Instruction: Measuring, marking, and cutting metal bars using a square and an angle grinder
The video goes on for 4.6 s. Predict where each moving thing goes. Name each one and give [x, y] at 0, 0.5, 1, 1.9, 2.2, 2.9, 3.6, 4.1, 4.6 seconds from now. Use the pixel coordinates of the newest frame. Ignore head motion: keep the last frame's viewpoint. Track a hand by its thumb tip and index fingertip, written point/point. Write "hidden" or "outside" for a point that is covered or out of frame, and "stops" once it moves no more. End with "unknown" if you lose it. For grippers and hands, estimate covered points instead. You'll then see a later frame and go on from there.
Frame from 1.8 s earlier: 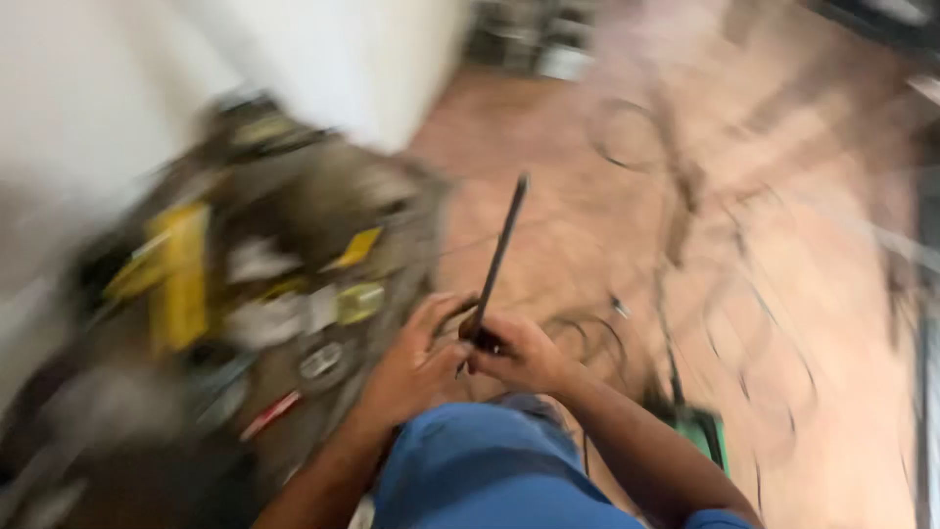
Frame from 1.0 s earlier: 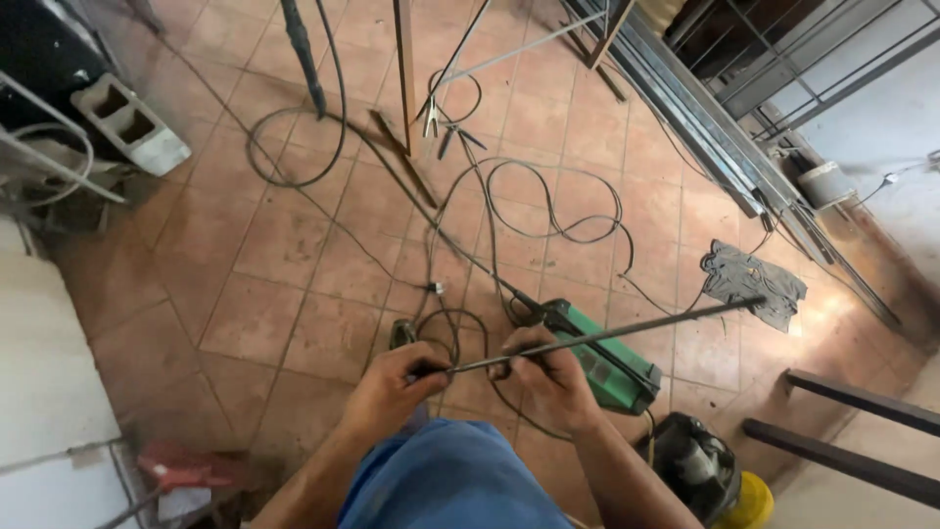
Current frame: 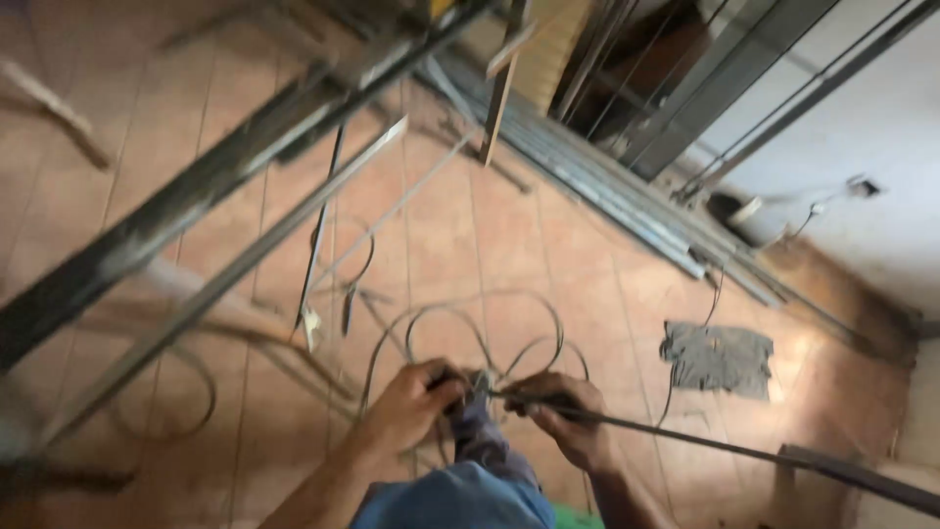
long round metal file: [705, 442] [715, 123] outside outside outside outside outside outside outside
flat steel bar with holes: [316, 125] [316, 125] [316, 125] [368, 186] [371, 181] stops
left hand: [464, 375]/[466, 385] [551, 131]/[554, 144] outside [484, 10]/[479, 10] outside/[479, 5] stops
right hand: [530, 396]/[522, 389] [593, 130]/[597, 122] outside outside outside outside outside outside outside

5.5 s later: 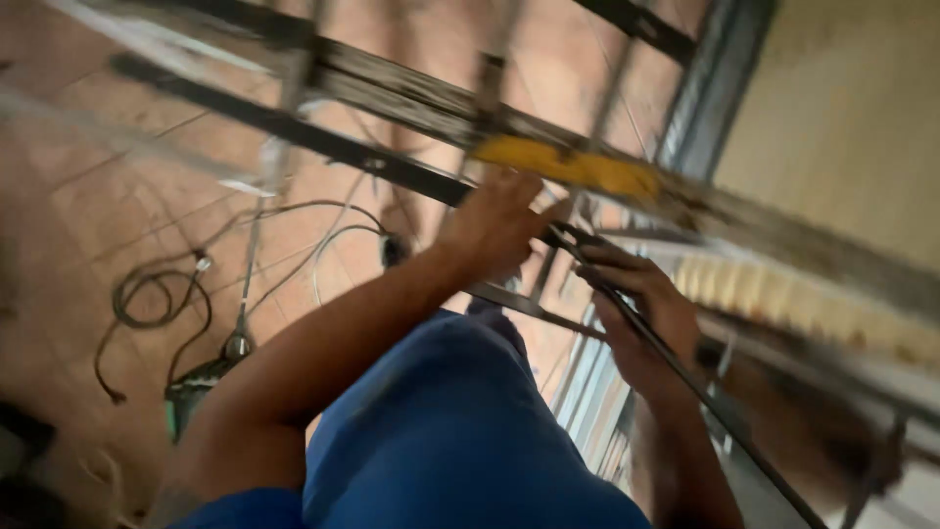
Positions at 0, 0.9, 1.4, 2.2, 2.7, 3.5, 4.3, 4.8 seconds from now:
long round metal file: [690, 382] [106, 14] outside outside outside outside outside outside
flat steel bar with holes: [374, 162] [302, 139] [291, 138] [279, 127] [276, 126] [279, 128] [277, 124] [214, 95]
left hand: [536, 237]/[557, 200] [231, 93]/[236, 93] [239, 95]/[242, 105] [235, 93]/[240, 103] [233, 92]/[238, 103] [235, 94]/[240, 107] [232, 98]/[229, 104] [199, 90]/[174, 66]
right hand: [590, 291]/[593, 272] [117, 55]/[108, 16] outside outside outside outside outside [239, 7]/[239, 10]

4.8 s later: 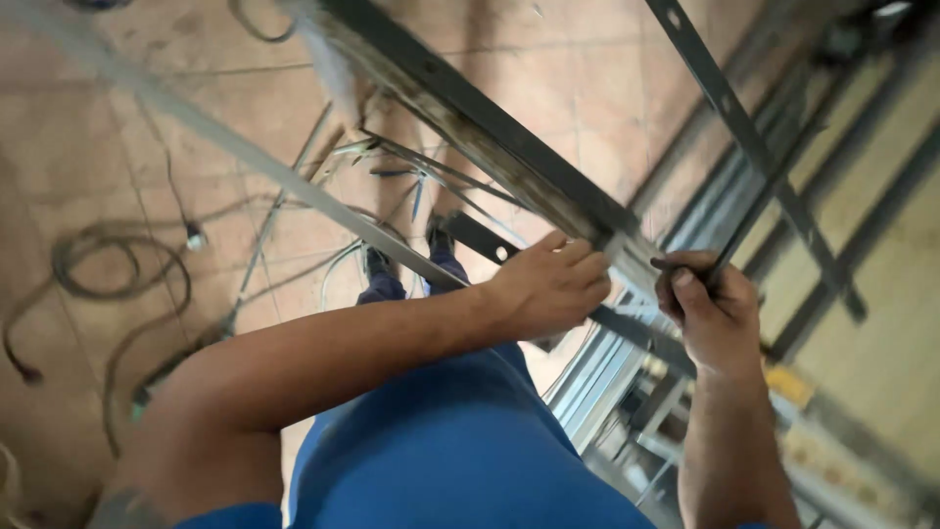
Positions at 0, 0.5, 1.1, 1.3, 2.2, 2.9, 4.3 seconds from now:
long round metal file: [771, 184] [740, 392] [754, 405] [751, 413] [753, 313] [787, 322] [732, 335]
flat steel bar with holes: [624, 326] [626, 323] [736, 226] [733, 208] [740, 217] stops
flat steel bar with holes: [463, 100] [463, 100] [463, 100] [463, 100] [688, 322] [670, 274] [560, 286]
flat steel bar with holes: hidden hidden hidden hidden [467, 70] [374, 18] [753, 409]
left hand: [593, 304]/[590, 287] [605, 332]/[633, 316] [714, 245]/[738, 217] [720, 219]/[744, 199] [702, 333]/[715, 315] [412, 84]/[428, 42] [650, 361]/[692, 321]
right hand: [679, 269]/[663, 260] [681, 446]/[678, 434] [738, 457]/[730, 448] [727, 459]/[720, 447] [742, 387]/[789, 363] [720, 401]/[749, 386] [724, 406]/[751, 391]

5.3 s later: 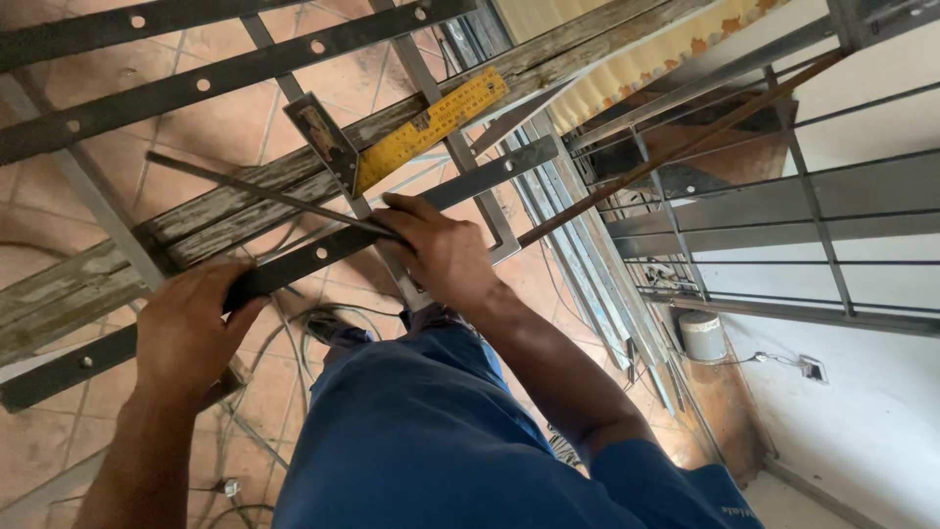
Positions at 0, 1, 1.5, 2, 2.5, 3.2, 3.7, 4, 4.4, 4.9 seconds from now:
long round metal file: [279, 198] [448, 148] [278, 194] [320, 217] [250, 221] [556, 247] [754, 224] [747, 210] [744, 194] [750, 196]
flat steel bar with holes: [316, 256] [356, 238] [264, 282] [232, 291] [296, 264] [288, 268] [332, 243] [329, 248] [321, 253] [322, 259]
flat steel bar with holes: [316, 259] [336, 242] [213, 320] [198, 311] [189, 302] [194, 290] hidden hidden hidden hidden
left hand: [259, 303]/[247, 265] [287, 284]/[259, 258] [232, 342]/[198, 328] [231, 287]/[226, 280] [147, 357]/[105, 325] [322, 306]/[303, 268] [515, 182]/[506, 137] [556, 163]/[549, 112] [552, 161]/[545, 128] [542, 146]/[542, 139]
right hand: [384, 242]/[377, 211] [447, 205]/[446, 173] [353, 264]/[348, 233] [340, 265]/[347, 248] [325, 268]/[306, 233] [503, 253]/[474, 238] [645, 174]/[656, 168] [649, 156]/[664, 160] [639, 138]/[654, 148] [637, 140]/[652, 147]

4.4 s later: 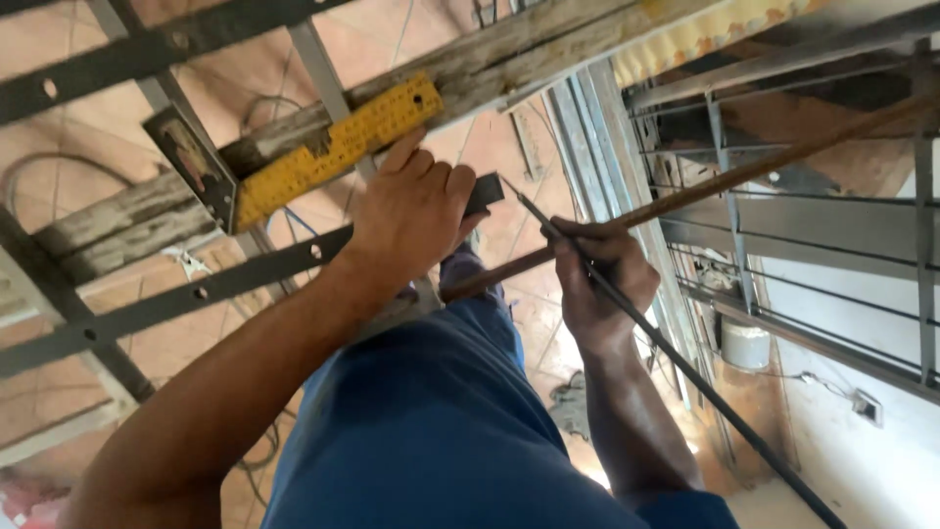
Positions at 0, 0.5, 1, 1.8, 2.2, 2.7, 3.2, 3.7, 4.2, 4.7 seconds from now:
long round metal file: [676, 360] [684, 366] [675, 368] [682, 362] [742, 378] [659, 369] [743, 353] [463, 419] outside outside
left hand: [477, 218]/[455, 187] [460, 203]/[452, 199] [460, 207]/[454, 200] [453, 207]/[451, 203] [459, 203]/[454, 200] [458, 204]/[453, 204] [441, 258]/[410, 187] [306, 425]/[299, 408] outside/[4, 515] outside
right hand: [558, 239]/[578, 254] [556, 239]/[577, 251] [555, 240]/[572, 257] [563, 240]/[579, 256] [574, 267]/[594, 280] [562, 251]/[579, 265] [597, 281]/[616, 294] [352, 433]/[352, 427] outside/[18, 511] outside

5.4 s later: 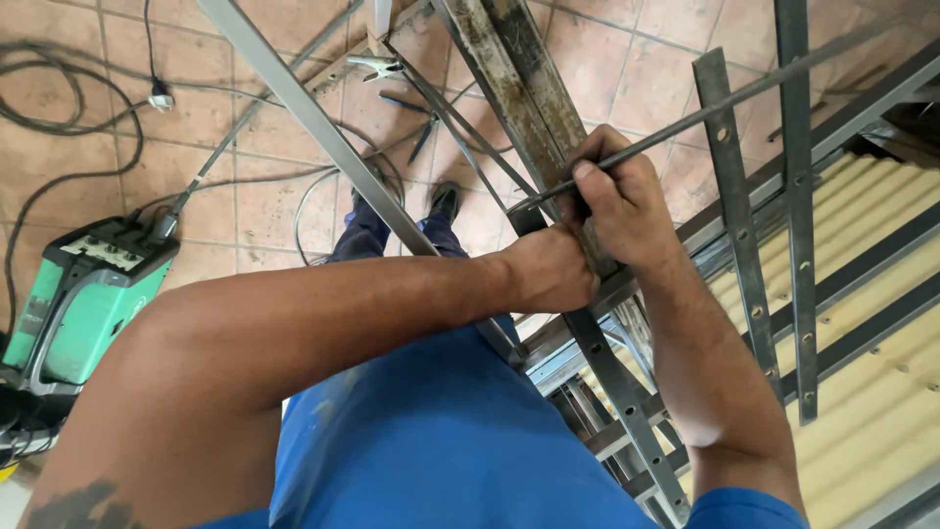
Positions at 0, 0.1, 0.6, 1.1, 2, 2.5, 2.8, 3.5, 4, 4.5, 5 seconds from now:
long round metal file: [712, 110] [707, 98] [736, 90] [716, 99] [720, 91] [792, 86] [718, 94] [786, 370] [667, 432] [701, 469] [670, 466]
flat steel bar with holes: [609, 375] [610, 374] [607, 377] [607, 391] [607, 385] [606, 377] [604, 379] [611, 380] [572, 341] [650, 273] [786, 167]
left hand: [576, 271]/[566, 283] [577, 270]/[563, 283] [587, 274]/[574, 289] [584, 272]/[572, 292] [572, 283]/[562, 292] [575, 280]/[563, 293] [573, 281]/[563, 289] [582, 369]/[629, 355] [609, 400]/[632, 392] [723, 368]/[757, 347] [846, 215]/[872, 201]
right hand: [578, 160]/[562, 175] [569, 164]/[559, 176] [583, 168]/[582, 170] [573, 162]/[573, 174] [570, 171]/[569, 182] [646, 133]/[642, 146] [614, 143]/[612, 151] [701, 451]/[658, 450] [633, 513]/[619, 521] outside outside/[630, 522]

